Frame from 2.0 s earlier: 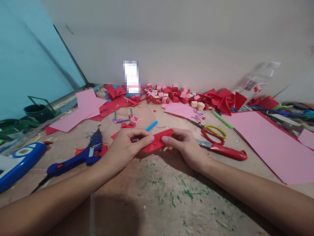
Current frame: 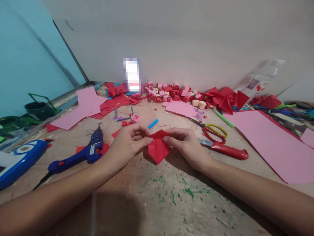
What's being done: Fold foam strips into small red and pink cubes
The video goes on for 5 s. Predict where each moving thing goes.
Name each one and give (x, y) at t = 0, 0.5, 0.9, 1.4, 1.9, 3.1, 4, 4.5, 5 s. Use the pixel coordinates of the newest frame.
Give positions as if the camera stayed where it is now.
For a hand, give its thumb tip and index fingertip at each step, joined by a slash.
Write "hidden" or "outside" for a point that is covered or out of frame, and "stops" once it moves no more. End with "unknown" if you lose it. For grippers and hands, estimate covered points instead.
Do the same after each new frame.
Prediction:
folded red paper piece: (158, 146) (159, 145) (160, 147) (159, 146) (158, 148) (157, 141) (159, 147) (162, 151) (167, 147)
left hand: (156, 139)/(150, 138) (159, 140)/(157, 137) (156, 138)/(156, 138) (156, 136)/(154, 140) (155, 138)/(154, 143) (153, 131)/(155, 135) (156, 138)/(157, 141) (160, 140)/(157, 138) (159, 141)/(160, 140)
right hand: (162, 139)/(157, 137) (160, 140)/(155, 137) (164, 139)/(159, 136) (166, 140)/(159, 137) (160, 139)/(159, 144) (160, 135)/(158, 140) (160, 138)/(157, 141) (158, 141)/(156, 143) (160, 138)/(159, 141)

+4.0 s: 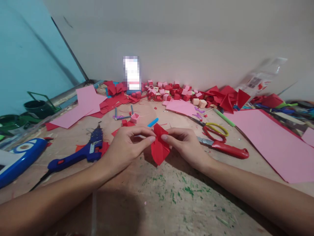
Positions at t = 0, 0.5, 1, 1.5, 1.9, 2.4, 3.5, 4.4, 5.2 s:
folded red paper piece: (159, 146) (162, 150) (167, 146) (168, 148) (166, 152) (161, 151) (163, 152) (163, 147) (163, 150)
left hand: (156, 137)/(157, 140) (160, 138)/(157, 137) (159, 140)/(160, 139) (160, 139)/(163, 142) (159, 142)/(162, 146) (154, 142)/(156, 148) (158, 141)/(161, 144) (159, 141)/(162, 141) (159, 145)/(161, 148)

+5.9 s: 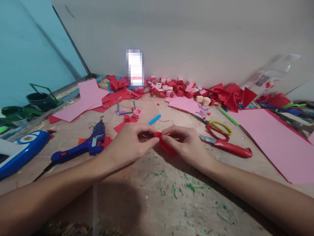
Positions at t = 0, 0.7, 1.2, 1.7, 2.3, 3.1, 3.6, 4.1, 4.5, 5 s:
folded red paper piece: (166, 146) (164, 145) (161, 148) (160, 149) (161, 150) (160, 150) (154, 152) (156, 152) (158, 154) (158, 154)
left hand: (158, 139)/(163, 140) (156, 135)/(160, 137) (153, 136)/(158, 138) (153, 137)/(158, 139) (155, 135)/(160, 140) (155, 137)/(158, 141) (156, 137)/(160, 140) (157, 138)/(161, 141) stops

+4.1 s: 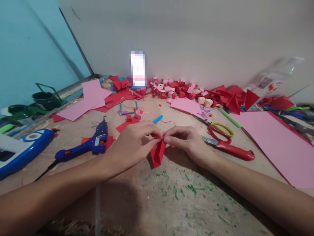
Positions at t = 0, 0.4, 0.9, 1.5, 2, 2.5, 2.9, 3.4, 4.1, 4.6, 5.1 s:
folded red paper piece: (158, 153) (160, 154) (160, 155) (162, 151) (161, 153) (161, 153) (167, 149) (163, 151) (161, 151) (161, 152) (156, 147)
left hand: (159, 138)/(163, 141) (159, 139)/(163, 142) (161, 140)/(165, 143) (160, 139)/(163, 141) (160, 138)/(164, 140) (159, 138)/(164, 142) (162, 141)/(168, 136) (161, 136)/(166, 137) (160, 141)/(163, 138) (158, 137)/(164, 136) (153, 133)/(162, 132)
right hand: (162, 141)/(163, 141) (162, 141)/(162, 142) (161, 140)/(163, 142) (164, 135)/(165, 139) (163, 137)/(163, 139) (161, 139)/(163, 142) (164, 135)/(164, 137) (164, 135)/(164, 137) (162, 139)/(163, 139) (163, 138)/(164, 138) (160, 142)/(156, 131)

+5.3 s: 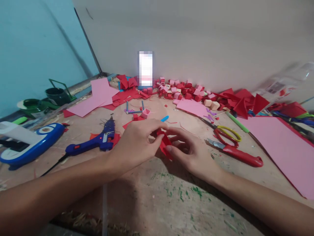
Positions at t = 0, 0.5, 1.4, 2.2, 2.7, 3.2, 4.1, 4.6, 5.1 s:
folded red paper piece: (165, 146) (169, 144) (169, 143) (170, 144) (169, 145) (171, 149) (176, 148) (169, 153) (166, 152)
left hand: (159, 133)/(169, 132) (162, 135)/(172, 132) (165, 134)/(174, 131) (167, 138)/(177, 135) (166, 135)/(172, 133) (167, 136)/(172, 139) (169, 137)/(173, 142) (165, 137)/(171, 142) (164, 137)/(170, 141)
right hand: (166, 147)/(160, 132) (169, 139)/(163, 142) (168, 142)/(162, 145) (170, 143)/(164, 148) (169, 141)/(162, 142) (172, 137)/(169, 137) (174, 134)/(172, 136) (169, 137)/(166, 139) (169, 138)/(168, 141)

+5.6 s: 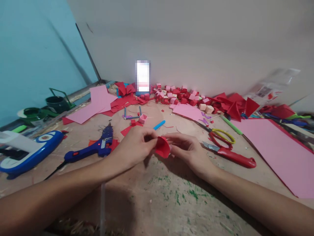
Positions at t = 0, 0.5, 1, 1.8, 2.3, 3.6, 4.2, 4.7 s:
folded red paper piece: (162, 147) (163, 144) (167, 136) (167, 135) (167, 135) (161, 148) (162, 146) (158, 141)
left hand: (158, 141)/(161, 152) (165, 144)/(163, 155) (165, 136)/(165, 140) (165, 142)/(163, 147) (165, 140)/(165, 142) (164, 140)/(166, 130) (164, 142)/(164, 138) (159, 136)/(160, 137)
right hand: (163, 148)/(160, 141) (162, 150)/(158, 140) (166, 143)/(162, 142) (166, 144)/(173, 140) (168, 141)/(172, 140) (166, 143)/(166, 140) (168, 138)/(168, 139) (168, 137)/(173, 137)

